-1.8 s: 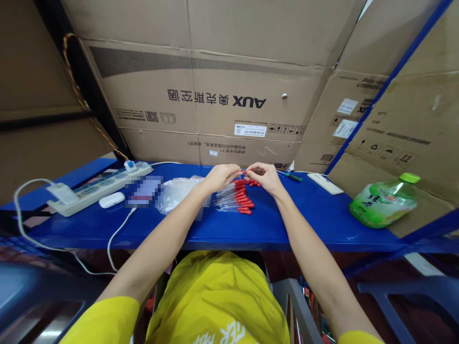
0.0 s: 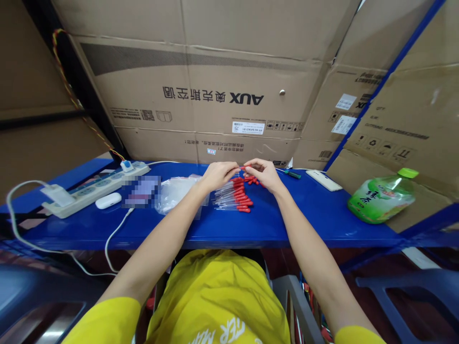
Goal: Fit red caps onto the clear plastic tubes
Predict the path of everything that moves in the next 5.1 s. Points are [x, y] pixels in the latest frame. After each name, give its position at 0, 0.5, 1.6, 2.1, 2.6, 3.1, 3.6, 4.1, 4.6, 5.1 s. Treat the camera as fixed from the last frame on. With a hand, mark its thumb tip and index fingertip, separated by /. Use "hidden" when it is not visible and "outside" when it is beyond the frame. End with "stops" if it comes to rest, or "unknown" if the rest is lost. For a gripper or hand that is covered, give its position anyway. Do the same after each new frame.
red rubber cap: [243, 168] [243, 169] [245, 168] [245, 170] [247, 168] [245, 169] [244, 170] [243, 170] [247, 162] [259, 151]
clear plastic tube: [237, 169] [238, 170] [239, 170] [240, 172] [241, 171] [240, 170] [239, 171] [238, 171] [240, 167] [251, 164]
right hand: [245, 169]/[245, 167] [245, 170]/[247, 170] [246, 169]/[247, 167] [246, 171]/[245, 170] [248, 168]/[246, 165] [247, 170]/[247, 170] [245, 171]/[246, 171] [243, 173]/[243, 172] [246, 167]/[246, 162] [253, 156]/[249, 159]

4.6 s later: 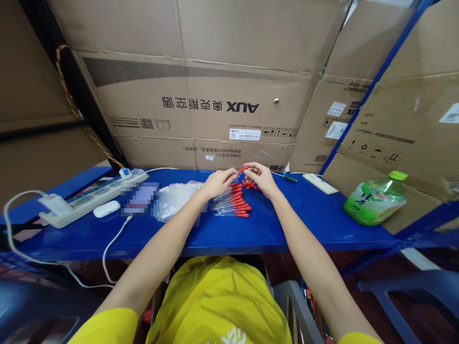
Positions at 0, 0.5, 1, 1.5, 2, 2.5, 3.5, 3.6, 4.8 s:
red rubber cap: [245, 168] [256, 157] [233, 166] [233, 168] [234, 170] [236, 170] hidden hidden [233, 167]
clear plastic tube: [237, 173] [248, 170] [238, 170] [237, 172] [237, 174] [238, 174] [225, 175] [226, 175] [240, 171]
left hand: [237, 176]/[238, 178] [238, 170]/[240, 178] [231, 162]/[233, 164] [234, 163]/[233, 169] [237, 167]/[237, 173] [238, 167]/[239, 173] [202, 147]/[205, 168] [203, 148]/[205, 168] [232, 163]/[230, 164]
right hand: [244, 172]/[243, 167] [250, 162]/[246, 165] [239, 173]/[236, 176] [239, 175]/[237, 175] [237, 176]/[237, 179] [236, 172]/[237, 181] [227, 178]/[227, 185] [227, 178]/[228, 185] [241, 172]/[240, 175]

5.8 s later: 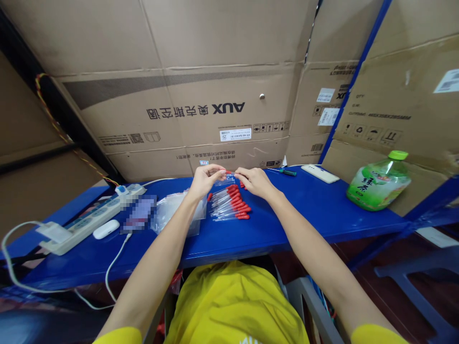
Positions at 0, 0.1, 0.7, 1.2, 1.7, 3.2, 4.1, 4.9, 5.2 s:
red rubber cap: [229, 172] [229, 172] [228, 172] [228, 171] [228, 172] [217, 165] hidden hidden hidden
left hand: [228, 172]/[225, 172] [228, 172]/[226, 172] [228, 171]/[226, 171] [227, 170]/[226, 169] [229, 172]/[227, 171] [218, 161]/[219, 162] [226, 182]/[232, 178] [222, 186]/[226, 187] [223, 186]/[227, 188]

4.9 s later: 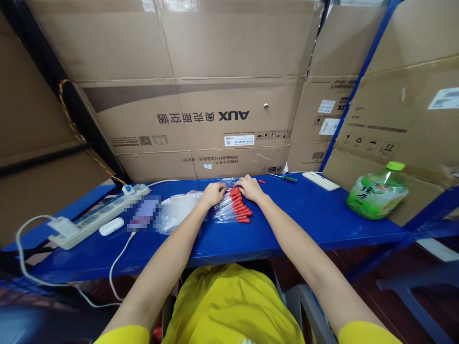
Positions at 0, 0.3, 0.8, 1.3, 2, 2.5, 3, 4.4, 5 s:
red rubber cap: [262, 182] [262, 182] [262, 182] [262, 180] [235, 174] [234, 176] [233, 177] [238, 180] [237, 181]
left hand: [224, 189]/[228, 191] [225, 190]/[229, 192] [229, 182]/[231, 177] [224, 179]/[226, 184] [227, 177]/[228, 184] [231, 178]/[231, 185] [231, 182]/[230, 186] [231, 183]/[229, 189] [233, 183]/[230, 190]
right hand: [239, 188]/[235, 188] [239, 188]/[237, 188] [232, 178]/[231, 179] [261, 180]/[257, 176] [235, 175]/[232, 174] [233, 177]/[232, 178] [233, 180]/[232, 180] [238, 182]/[239, 179] [238, 183]/[238, 181]

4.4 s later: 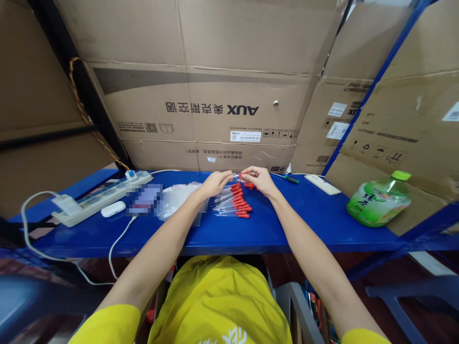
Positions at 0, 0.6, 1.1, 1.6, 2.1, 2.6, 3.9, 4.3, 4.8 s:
red rubber cap: [241, 175] [240, 176] [239, 175] [240, 175] [240, 176] [240, 177] [214, 190] [230, 172] [232, 174]
clear plastic tube: [235, 175] [234, 176] [233, 176] [234, 175] [235, 176] [235, 176] [210, 195] [236, 175] [236, 177]
left hand: [234, 178]/[230, 183] [235, 178]/[231, 185] [237, 177]/[234, 183] [233, 176]/[233, 183] [236, 178]/[232, 185] [236, 178]/[232, 186] [217, 188]/[217, 184] [233, 175]/[234, 172] [232, 179]/[235, 172]

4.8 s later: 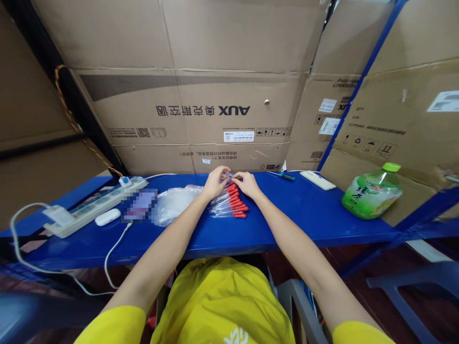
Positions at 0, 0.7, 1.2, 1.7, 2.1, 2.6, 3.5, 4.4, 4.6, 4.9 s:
red rubber cap: hidden hidden hidden [245, 176] [245, 176] [235, 173] stops
left hand: [228, 180]/[230, 173] [228, 181]/[229, 186] [227, 177]/[229, 171] [227, 176]/[228, 179] [230, 177]/[230, 182] stops
right hand: [232, 179]/[230, 180] [236, 182]/[235, 185] [238, 174]/[237, 175] [243, 183]/[242, 178] [245, 181]/[243, 180] [233, 175]/[233, 174] [233, 177]/[233, 175] stops

